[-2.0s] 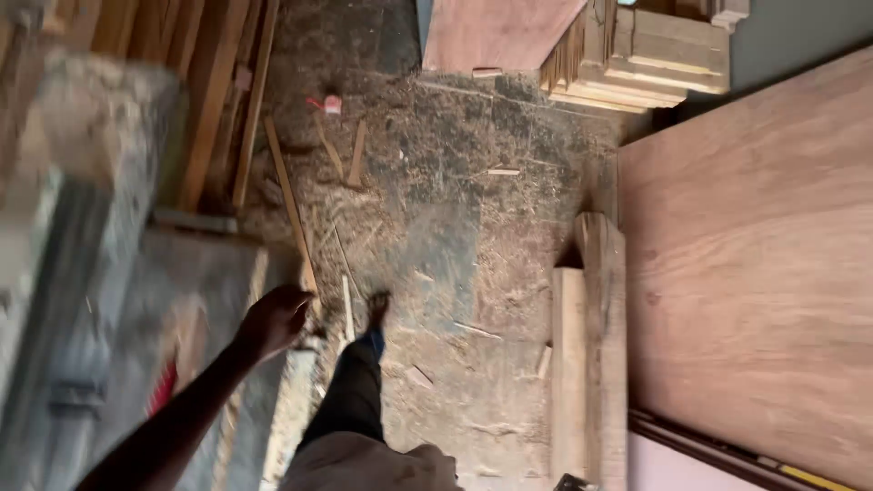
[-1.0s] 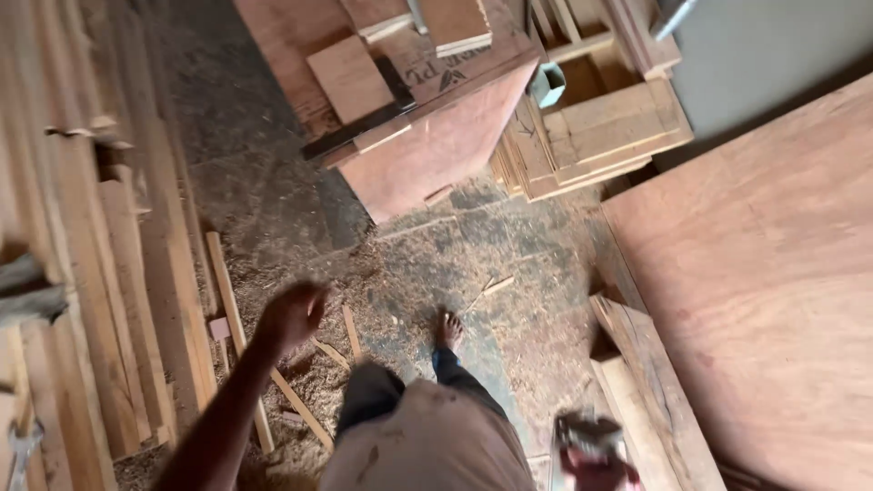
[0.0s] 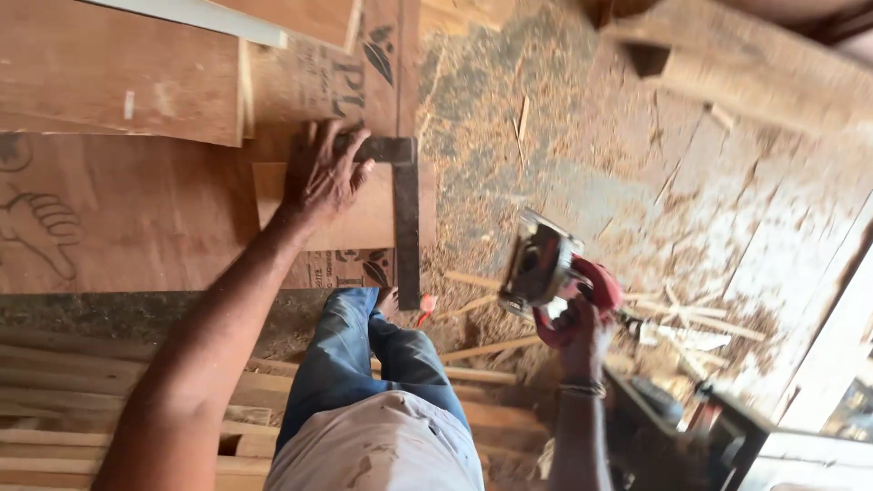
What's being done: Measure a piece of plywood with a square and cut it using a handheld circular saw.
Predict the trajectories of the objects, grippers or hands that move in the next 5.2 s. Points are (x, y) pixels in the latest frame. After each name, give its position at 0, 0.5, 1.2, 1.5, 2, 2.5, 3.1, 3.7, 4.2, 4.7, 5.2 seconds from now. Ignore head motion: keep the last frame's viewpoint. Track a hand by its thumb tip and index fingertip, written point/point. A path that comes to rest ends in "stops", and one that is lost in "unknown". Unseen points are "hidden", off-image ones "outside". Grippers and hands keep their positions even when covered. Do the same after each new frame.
red handheld circular saw: (557, 277) (534, 292) (485, 286) (482, 286) (484, 286) (481, 285) (481, 284) (510, 310) (483, 293) (477, 283) (478, 278)
metal try square: (405, 191) (410, 193) (415, 181) stops
small rectangular plywood piece: (341, 207) (340, 202) (341, 185) (343, 183) (350, 180) stops
left hand: (378, 167)/(366, 130) (392, 165)/(381, 125) (396, 153)/(383, 112) stops
right hand: (578, 295)/(580, 280) (538, 326)/(541, 311) (472, 334)/(478, 324) (475, 334)/(479, 324) (475, 332)/(482, 314) (474, 333)/(480, 314) (472, 334)/(478, 311) (503, 356)/(512, 335) (478, 345)/(486, 323) (472, 333)/(476, 320) (473, 327)/(480, 311)

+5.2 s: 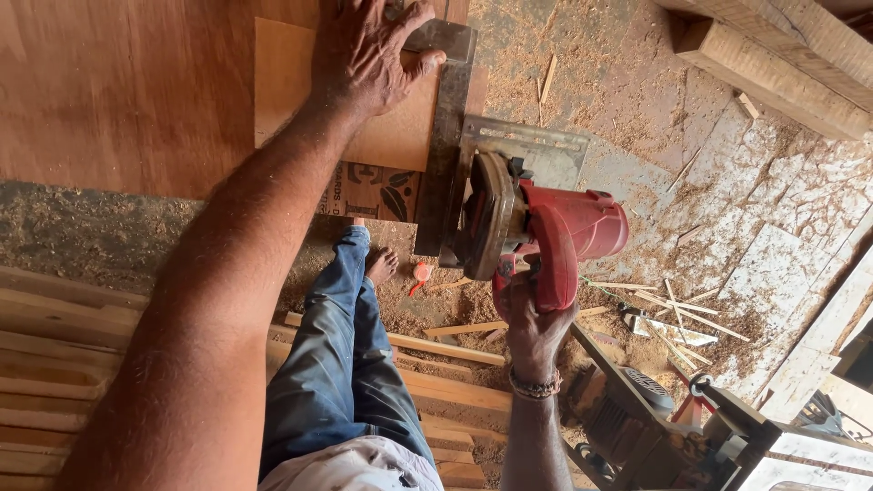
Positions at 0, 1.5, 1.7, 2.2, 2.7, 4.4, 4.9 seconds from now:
red handheld circular saw: (532, 218) (531, 223) (532, 219) (535, 206) (542, 181) (623, 175) (534, 230)
right hand: (521, 279)/(529, 260) (518, 283)/(523, 271) (520, 279)/(524, 268) (526, 266)/(531, 256) (533, 242)/(541, 229) (609, 228)/(618, 205) (524, 284)/(534, 266)

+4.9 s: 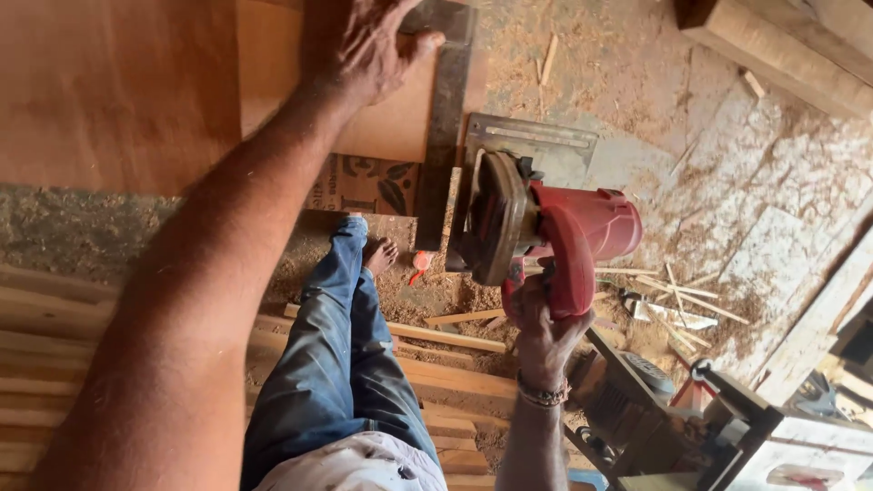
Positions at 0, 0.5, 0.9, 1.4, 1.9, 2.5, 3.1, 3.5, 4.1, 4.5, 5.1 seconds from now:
red handheld circular saw: (543, 222) (536, 211) (540, 194) (540, 171) (540, 150) (550, 119) (556, 86) (588, 39) (633, 269) (585, 284) (558, 264)
small rectangular plywood piece: (357, 90) (362, 88) (360, 87) (356, 84) (342, 83) (341, 80) (341, 77) (362, 79) (386, 90) (400, 89) (389, 87)
left hand: (436, 38)/outside (438, 40)/outside (440, 37)/outside (443, 31)/outside (435, 30)/outside (437, 31)/outside (436, 30)/outside (439, 38)/outside (432, 45)/(398, 10) (440, 48)/(405, 0) (439, 42)/outside
right hand: (533, 280)/(543, 260) (526, 276)/(532, 260) (529, 259)/(536, 244) (533, 238)/(543, 224) (537, 213)/(548, 200) (546, 183)/(554, 171) (554, 149)/(557, 138) (582, 85)/(583, 67) (616, 302)/(618, 291) (582, 315)/(585, 301) (558, 295)/(561, 291)

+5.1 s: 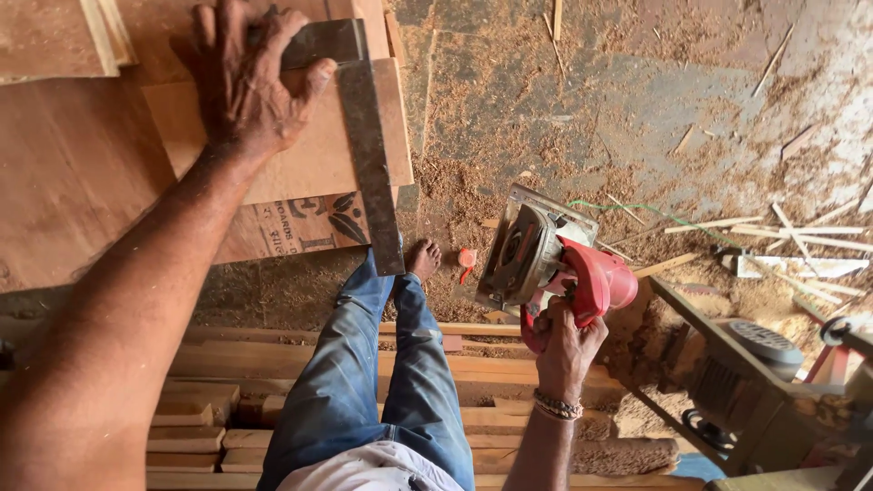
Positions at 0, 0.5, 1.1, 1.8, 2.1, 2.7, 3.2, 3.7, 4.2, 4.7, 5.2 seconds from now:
red handheld circular saw: (554, 263) (542, 253) (564, 280) (562, 277) (554, 272) (535, 272) (530, 264) (510, 149) (488, 135) (485, 118) (485, 118)
metal try square: (363, 116) (359, 115) (384, 165) (377, 162) (361, 106) (427, 87) (420, 102) (430, 95) (364, 145) (411, 112) (415, 125)
small rectangular plywood piece: (284, 134) (280, 136) (275, 146) (274, 148) (281, 143) (294, 142) (287, 150) (286, 187) (286, 187) (284, 147) (285, 152)
left hand: (329, 70)/(297, 20) (323, 73)/(292, 33) (379, 131)/(383, 116) (393, 120)/(398, 91) (330, 80)/(295, 16) (393, 52)/outside (381, 36)/(357, 40) (388, 37)/(369, 39) (311, 113)/(298, 101) (365, 56)/(353, 45) (377, 48)/(349, 48)
right hand: (559, 299)/(562, 293) (546, 287)/(546, 272) (563, 306)/(564, 299) (563, 309)/(561, 307) (556, 299)/(558, 288) (540, 293)/(542, 287) (539, 279)/(543, 266) (526, 145)/(523, 145) (514, 170)/(511, 166) (433, 180)/(428, 163) (431, 187)/(429, 174)

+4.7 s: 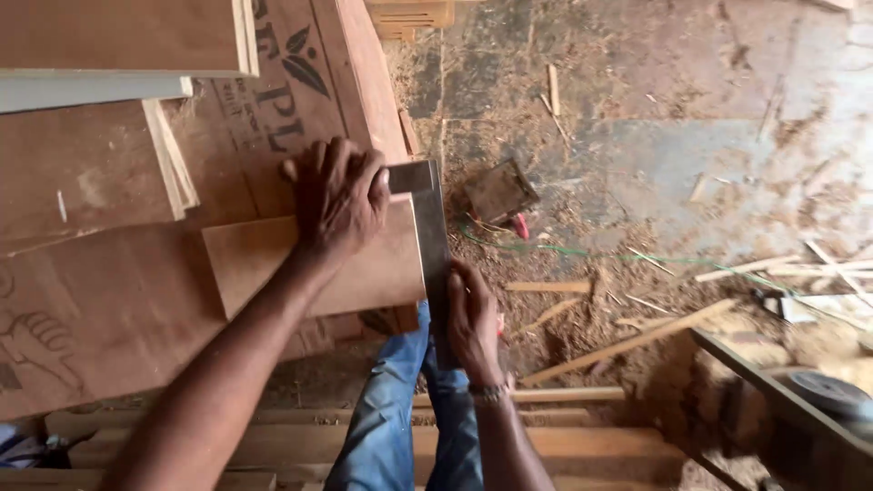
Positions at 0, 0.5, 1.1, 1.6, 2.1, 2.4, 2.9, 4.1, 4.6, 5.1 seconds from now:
metal try square: (430, 221) (434, 230) (437, 224) (438, 226) (401, 181) (127, 261) (66, 323) (272, 169) (315, 166) (329, 167)
small rectangular plywood piece: (318, 259) (319, 261) (321, 260) (317, 255) (280, 270) (267, 285) (320, 297) (355, 266) stops
left hand: (387, 181)/(376, 173) (397, 172)/(372, 172) (389, 165)/(369, 168) (390, 164)/(372, 166) (341, 203)/(318, 158) (75, 297)/(19, 282) (23, 376)/outside (252, 231)/(200, 217) (287, 229)/(241, 212) (293, 232)/(243, 216)
right hand: (455, 278)/(449, 260) (453, 284)/(451, 272) (452, 283)/(453, 268) (449, 284)/(451, 279) (449, 246)/(467, 213) (290, 307)/(306, 278) (287, 350)/(320, 297) (323, 305)/(365, 251) (320, 298)/(358, 247) (324, 300)/(366, 245)

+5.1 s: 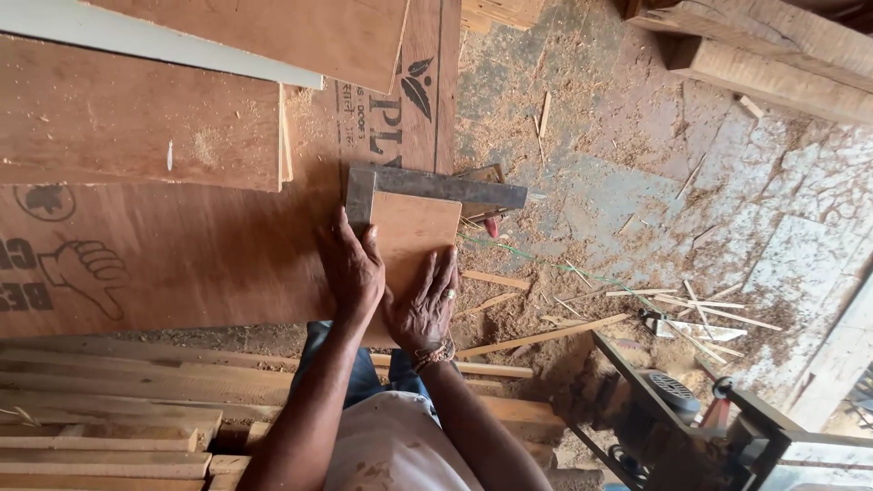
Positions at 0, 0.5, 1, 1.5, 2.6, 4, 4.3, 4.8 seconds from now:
metal try square: (417, 184) (416, 181) (427, 190) (414, 209) (450, 234) (471, 229) stops
small rectangular plywood piece: (408, 262) (407, 259) (397, 270) (397, 253) (391, 237) (392, 234) (388, 232) (385, 234)
left hand: (375, 229)/(338, 208) (374, 226)/(338, 206) (371, 218)/(333, 187) (374, 221)/(343, 199) (436, 206)/(423, 168) (456, 204)/(440, 169) stops
right hand: (388, 285)/(436, 253) (388, 284)/(437, 251) (397, 316)/(455, 285) (475, 255)/(479, 231) (460, 288)/(476, 264) (474, 283)/(491, 260) (480, 245)/(507, 215) (476, 252)/(509, 210)

